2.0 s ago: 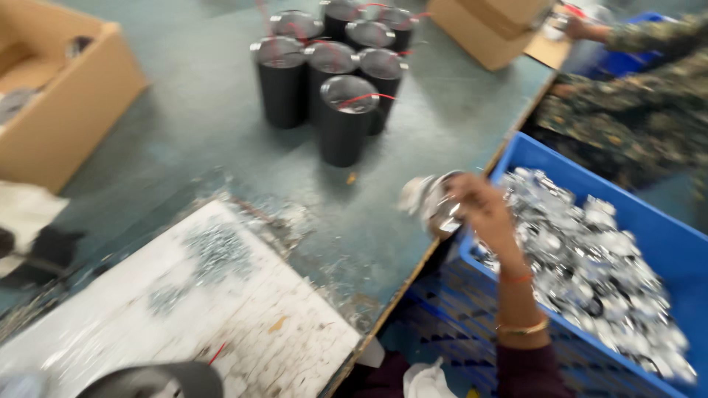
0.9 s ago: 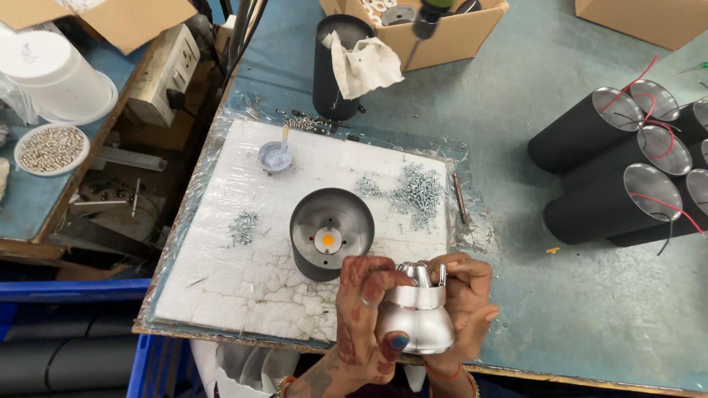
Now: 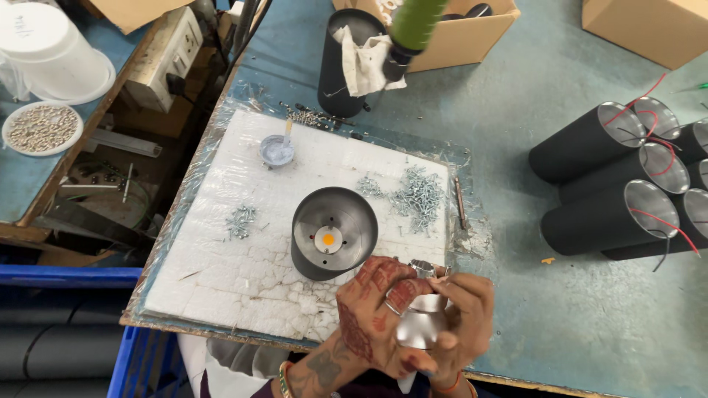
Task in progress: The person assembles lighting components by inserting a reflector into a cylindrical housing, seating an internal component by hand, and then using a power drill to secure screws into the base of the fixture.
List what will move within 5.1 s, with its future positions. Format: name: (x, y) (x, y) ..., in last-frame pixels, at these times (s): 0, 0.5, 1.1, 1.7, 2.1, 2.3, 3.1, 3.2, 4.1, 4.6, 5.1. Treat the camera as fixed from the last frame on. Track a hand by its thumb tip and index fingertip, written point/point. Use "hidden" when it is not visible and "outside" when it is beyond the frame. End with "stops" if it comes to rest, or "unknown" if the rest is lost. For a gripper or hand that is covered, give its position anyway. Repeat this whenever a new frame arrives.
shiny silver reflector: (421, 310) (432, 311) (430, 307) (436, 308) (435, 302) (435, 304) (443, 302) (444, 305) (440, 311) (463, 296) (429, 227)
left hand: (434, 354)/(422, 278) (411, 331)/(414, 275) (429, 338)/(425, 283) (406, 326)/(414, 271) (435, 334)/(425, 278) (430, 321)/(426, 284) (449, 328)/(438, 270) (450, 331)/(441, 272) (420, 315)/(427, 290) (411, 325)/(402, 296) (360, 268)/(303, 199)
right hand: (456, 347)/(444, 280) (510, 309)/(453, 281) (461, 334)/(444, 285) (517, 302)/(471, 272) (475, 318)/(442, 278) (488, 310)/(445, 283) (490, 309)/(461, 284) (488, 313)/(458, 286) (487, 338)/(462, 295) (420, 310)/(517, 271) (413, 289)/(444, 166)

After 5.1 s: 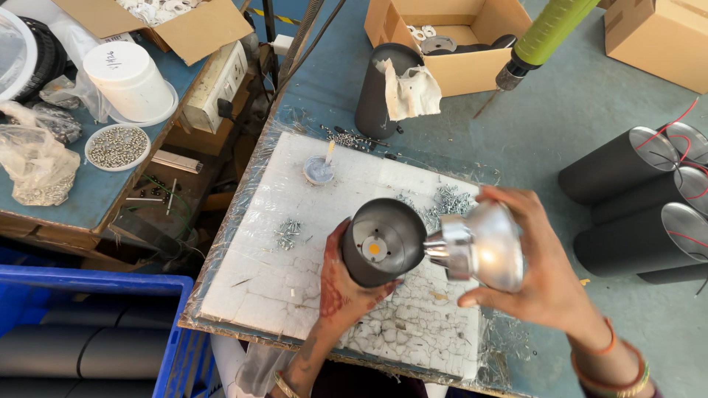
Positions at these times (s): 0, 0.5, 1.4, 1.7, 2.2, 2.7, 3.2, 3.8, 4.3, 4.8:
shiny silver reflector: (478, 248) (432, 256) (388, 267) (392, 263) (396, 261) (398, 255) (392, 253) (393, 259) (395, 257) (397, 252)
black cylindrical lamp housing: (382, 243) (380, 267) (376, 275) (382, 271) (390, 266) stops
left hand: (400, 287)/(346, 220) (382, 324)/(360, 220) (388, 312)/(360, 235) (387, 312)/(358, 232) (365, 268)/(345, 185) (372, 264)/(340, 183) (366, 252)/(335, 176) (393, 278)/(341, 223) (378, 261)/(325, 195) (379, 246)/(349, 172)
right hand: (463, 307)/(491, 191) (415, 322)/(404, 219) (414, 312)/(362, 249) (414, 273)/(384, 216) (422, 250)/(403, 213) (421, 239)/(407, 205) (412, 247)/(401, 214) (398, 233)/(390, 193) (414, 248)/(401, 209) (421, 250)/(411, 221)

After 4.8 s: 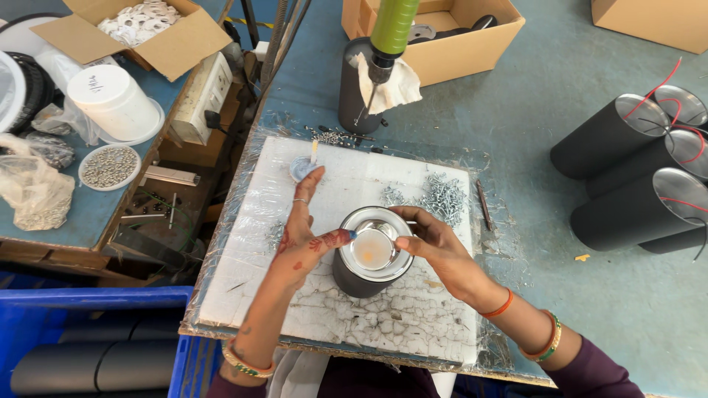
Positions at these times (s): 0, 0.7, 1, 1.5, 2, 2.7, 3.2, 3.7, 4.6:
shiny silver reflector: (376, 244) (367, 252) (371, 254) (369, 256) (373, 218) hidden hidden hidden hidden
black cylindrical lamp housing: (370, 259) (351, 257) (356, 257) (357, 261) (369, 264) (387, 288) (386, 274) (385, 255) (378, 238)
left hand: (356, 240)/(322, 171) (336, 267)/(339, 230) (338, 272)/(341, 257) (368, 309)/(340, 252) (379, 281)/(338, 214) (349, 255)/(356, 248) (344, 247)/(360, 256) (339, 237)/(357, 260) (290, 222)/(294, 211)
right hand: (399, 241)/(391, 213) (393, 285)/(404, 262) (392, 289)/(408, 266) (392, 292)/(405, 269) (396, 306)/(410, 226) (427, 282)/(393, 212) (420, 254)/(388, 214) (423, 222)/(393, 223) (441, 164)/(430, 157)

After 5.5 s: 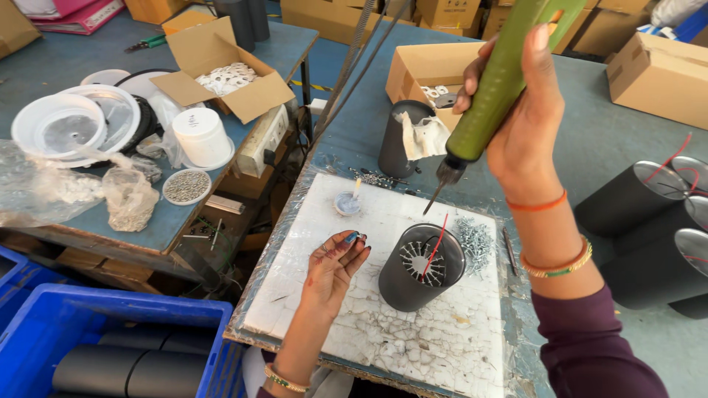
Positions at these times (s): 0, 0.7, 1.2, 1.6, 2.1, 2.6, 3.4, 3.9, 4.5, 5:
black cylindrical lamp housing: (420, 268) (420, 268) (420, 268) (420, 268) (420, 266) (432, 272) (429, 278) stops
green electric screwdriver: (503, 77) (512, 92) (512, 96) (524, 104) (551, 105) (617, 126) (522, 172) (523, 216) (533, 233) (508, 224)
small silver screw: (362, 237) (377, 242) (387, 247) (403, 249) (421, 237) (470, 245) (432, 236) (436, 257) (437, 266) (426, 258)
left hand: (344, 243)/(350, 236) (367, 253)/(374, 248) (381, 258)/(384, 249) (396, 257)/(399, 247) (405, 268)/(400, 225) (439, 252)/(441, 223) (418, 237)/(433, 231) (412, 250)/(433, 233) stops
right hand: (552, 43)/(488, 61) (590, 92)/(472, 114) (610, 78)/(482, 113) (641, 93)/(509, 115) (690, 94)/(571, 99) outside/(628, 111) (584, 162)/(557, 158) (560, 222)/(582, 233) (579, 228)/(592, 250) (545, 216)/(558, 246)

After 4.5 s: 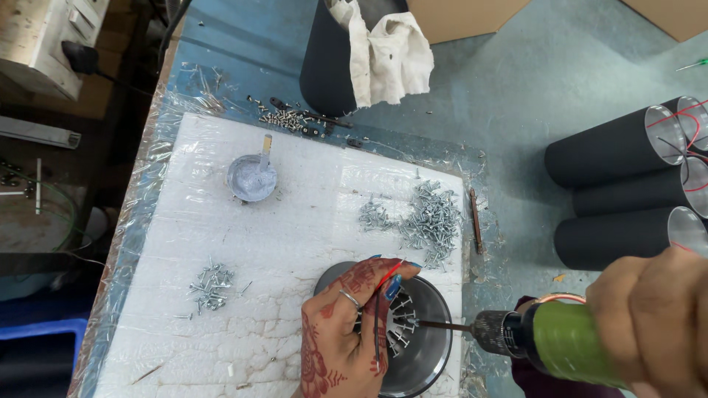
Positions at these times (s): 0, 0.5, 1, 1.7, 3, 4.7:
green electric screwdriver: (625, 348) (595, 341) (569, 382) (679, 377) (626, 355) hidden
small silver screw: (413, 323) (398, 318) hidden hidden hidden hidden
left hand: (377, 288)/(401, 263) (372, 292)/(402, 262) (368, 299)/(400, 269) (370, 300)/(403, 272) (372, 290)/(398, 268) (371, 351)/(326, 246)
right hand: outside (679, 345)/(661, 373) (645, 381)/(611, 397) outside/(597, 345) outside/(672, 302) unknown

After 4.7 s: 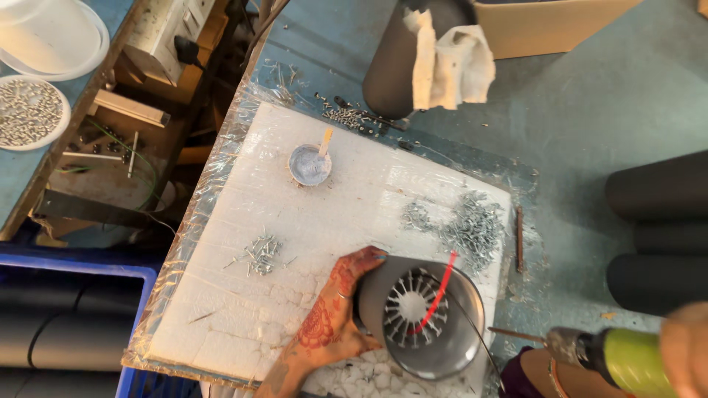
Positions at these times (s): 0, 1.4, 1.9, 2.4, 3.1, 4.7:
green electric screwdriver: hidden outside outside outside (667, 361) hidden
left hand: (394, 346)/(362, 240) (421, 353)/(372, 280) (393, 370)/(377, 240) (391, 358)/(375, 262) (400, 334)/(373, 246) (253, 319)/(250, 306)

